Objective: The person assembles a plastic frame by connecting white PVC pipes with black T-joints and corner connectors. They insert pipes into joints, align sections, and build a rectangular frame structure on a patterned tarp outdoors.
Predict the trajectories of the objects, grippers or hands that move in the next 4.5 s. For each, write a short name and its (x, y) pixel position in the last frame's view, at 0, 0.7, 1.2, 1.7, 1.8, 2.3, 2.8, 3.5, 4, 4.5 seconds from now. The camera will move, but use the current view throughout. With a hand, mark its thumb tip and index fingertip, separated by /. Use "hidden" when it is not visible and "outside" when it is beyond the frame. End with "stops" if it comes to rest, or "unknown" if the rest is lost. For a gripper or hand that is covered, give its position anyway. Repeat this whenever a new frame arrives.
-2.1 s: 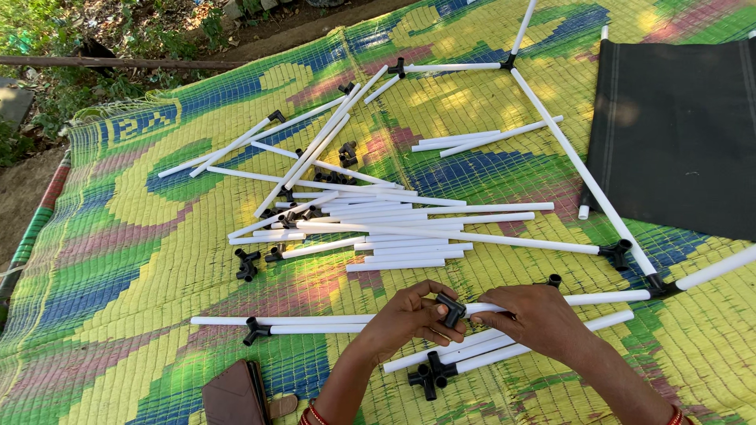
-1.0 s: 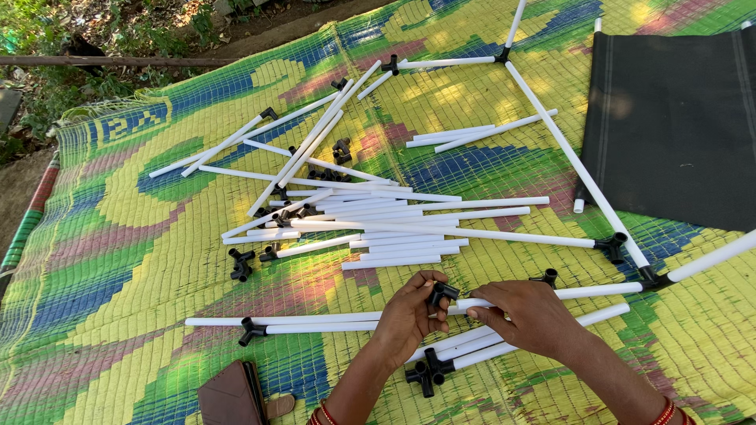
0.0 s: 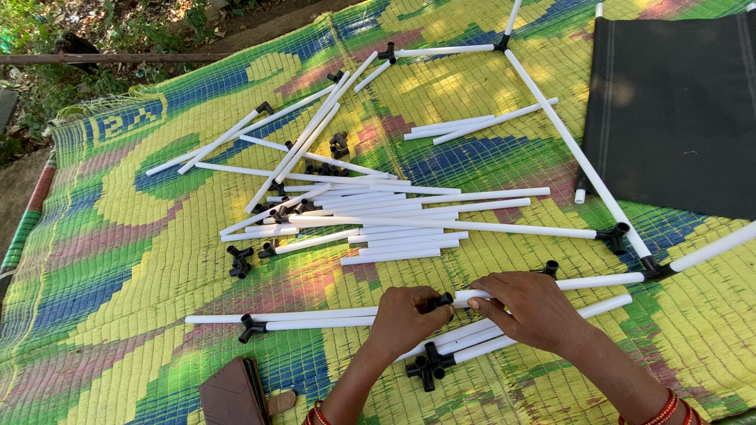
left hand: (449, 311)/(443, 310) (456, 324)/(446, 295) (456, 327)/(451, 292) (451, 327)/(449, 291) (453, 332)/(449, 295) (465, 325)/(443, 294) (461, 320)/(447, 289) (451, 315)/(438, 302) (443, 304)/(447, 284) (447, 294)/(434, 290)

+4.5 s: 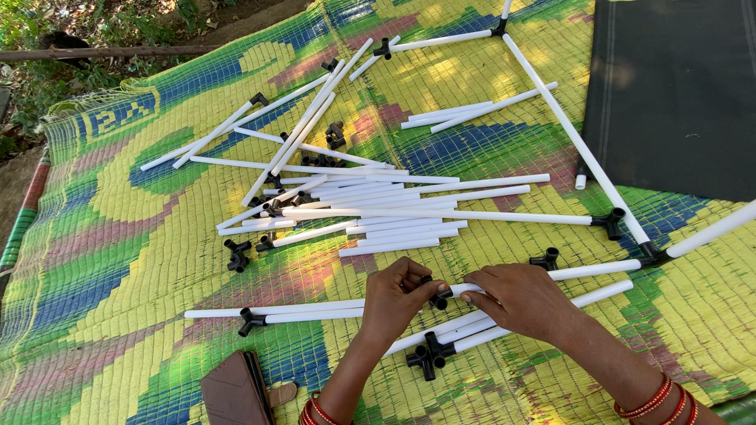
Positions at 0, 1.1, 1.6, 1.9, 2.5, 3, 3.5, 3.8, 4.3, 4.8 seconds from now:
black three-way connector: (438, 295) (435, 290) (443, 281) (443, 284) (443, 283) (435, 279) (435, 283) (436, 283) (432, 277) (420, 270)
left hand: (443, 283)/(430, 279) (427, 282)/(431, 273) (428, 279)/(426, 279) (432, 290)/(428, 284) (448, 293)/(435, 284) (433, 286)/(430, 272) (431, 291)/(432, 277) (433, 293)/(434, 276) (429, 289)/(431, 271) (429, 278)/(416, 276)

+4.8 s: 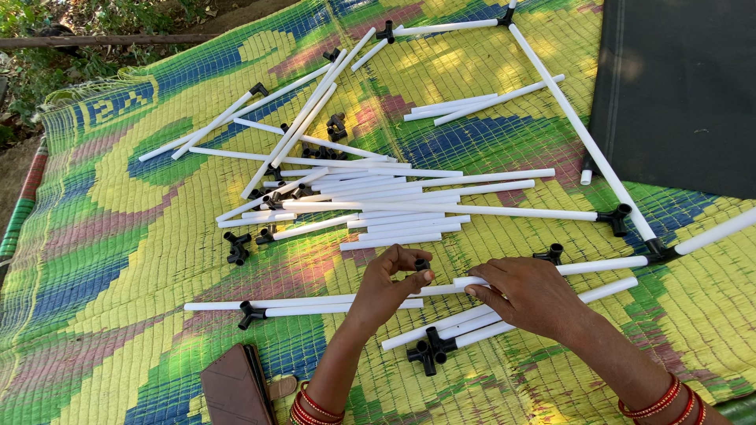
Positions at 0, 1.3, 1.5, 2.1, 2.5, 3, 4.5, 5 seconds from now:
black three-way connector: (422, 266) (447, 287) (447, 287) (341, 271) stops
black three-way connector: (423, 354) (423, 354) (423, 354) (423, 354) (423, 350) (431, 298) (441, 284) (443, 277)
left hand: (431, 273)/(418, 272) (443, 295)/(440, 279) (444, 296)/(442, 278) (391, 321)/(390, 296) (415, 352)/(417, 337) (428, 304)/(440, 289) (452, 297)/(446, 268) (454, 288)/(456, 258)

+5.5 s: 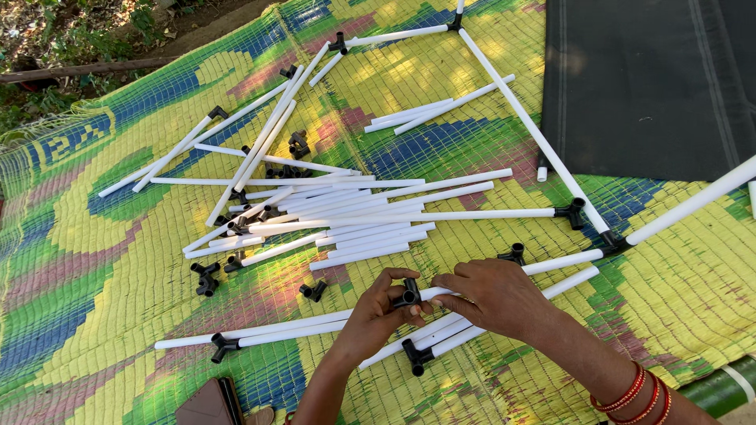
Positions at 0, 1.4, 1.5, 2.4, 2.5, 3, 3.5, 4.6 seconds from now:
black three-way connector: (408, 294) (406, 294) (408, 293) (409, 292) (409, 291) (410, 291) (414, 297) (403, 313)
white pipe frame with black joints: (532, 129) (529, 131) (530, 132) (529, 126) (531, 124) (568, 127) (568, 129) (561, 149)
left hand: (419, 306)/(418, 276) (394, 289)/(418, 284) (394, 289)/(417, 286) (399, 274)/(422, 288) (400, 275)/(421, 287) (405, 272)/(418, 289) (408, 276)/(423, 293) (415, 271)/(411, 307)
right hand: (440, 303)/(437, 283) (446, 297)/(444, 282) (447, 296)/(444, 283) (442, 296)/(438, 277) (442, 294)/(440, 278) (439, 301)/(438, 285) (440, 306)/(437, 292) (432, 327)/(433, 314)

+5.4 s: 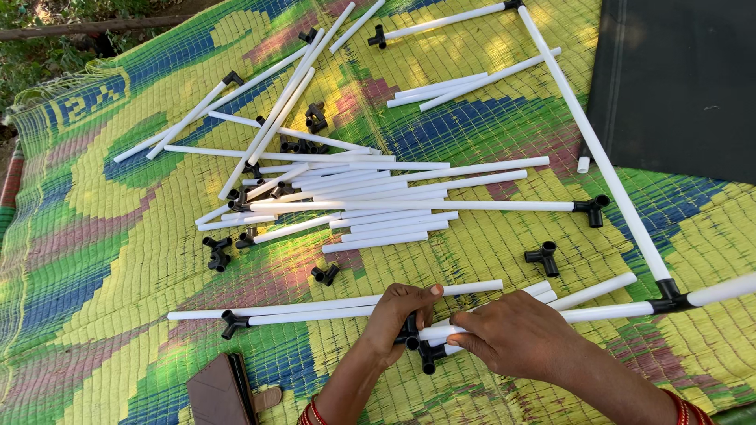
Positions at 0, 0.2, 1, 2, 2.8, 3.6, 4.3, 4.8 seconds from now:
black three-way connector: (409, 333) (409, 334) (407, 340) (426, 325) (425, 321) (420, 320) (435, 311) (431, 304)
white pipe frame with black joints: (591, 142) (592, 140) (581, 144) (578, 137) (571, 132) (551, 129) (577, 123) (578, 124)
left hand: (438, 287)/(419, 322) (438, 287)/(420, 323) (393, 263)/(428, 278) (424, 272)/(433, 282) (364, 254)/(371, 258) (424, 345)/(419, 299) (460, 336)/(433, 297) (452, 316)/(431, 298)
right hand: (453, 343)/(472, 337) (453, 342)/(469, 337) (448, 343)/(474, 342) (468, 337)/(488, 328) (478, 329)/(481, 300) (470, 324)/(475, 305) (460, 320)/(469, 310) (457, 317)/(469, 306)

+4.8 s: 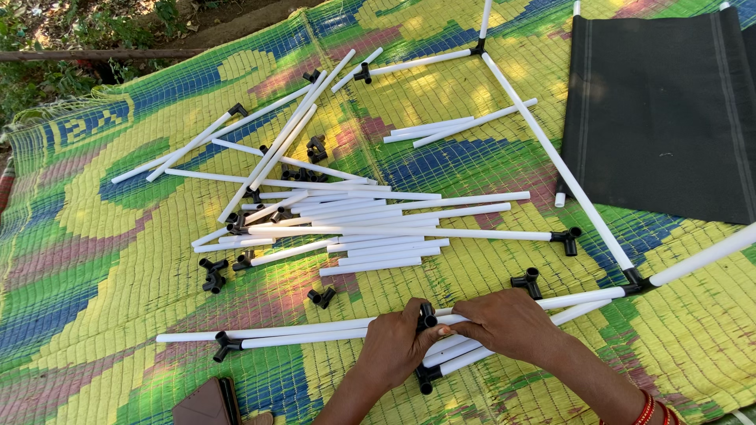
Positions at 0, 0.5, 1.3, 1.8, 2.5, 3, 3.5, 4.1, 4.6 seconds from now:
white pipe frame with black joints: (554, 159) (553, 158) (546, 159) (536, 161) (537, 161) (542, 166) (542, 164) (545, 167) (525, 151)
long white pipe: (324, 327) (324, 327) (324, 327) (324, 327) (324, 327) (316, 333) (273, 324) (281, 320) (281, 320)
short white pipe: (324, 336) (324, 336) (324, 336) (324, 336) (324, 336) (319, 343) (312, 315) (316, 285) (312, 287)
left hand: (448, 327)/(425, 313) (448, 325)/(426, 316) (376, 289)/(366, 268) (428, 335)/(425, 303) (360, 328)/(352, 319) (384, 339)/(374, 326) (320, 316)/(323, 302) (328, 291)/(334, 285) (360, 296)/(361, 284)

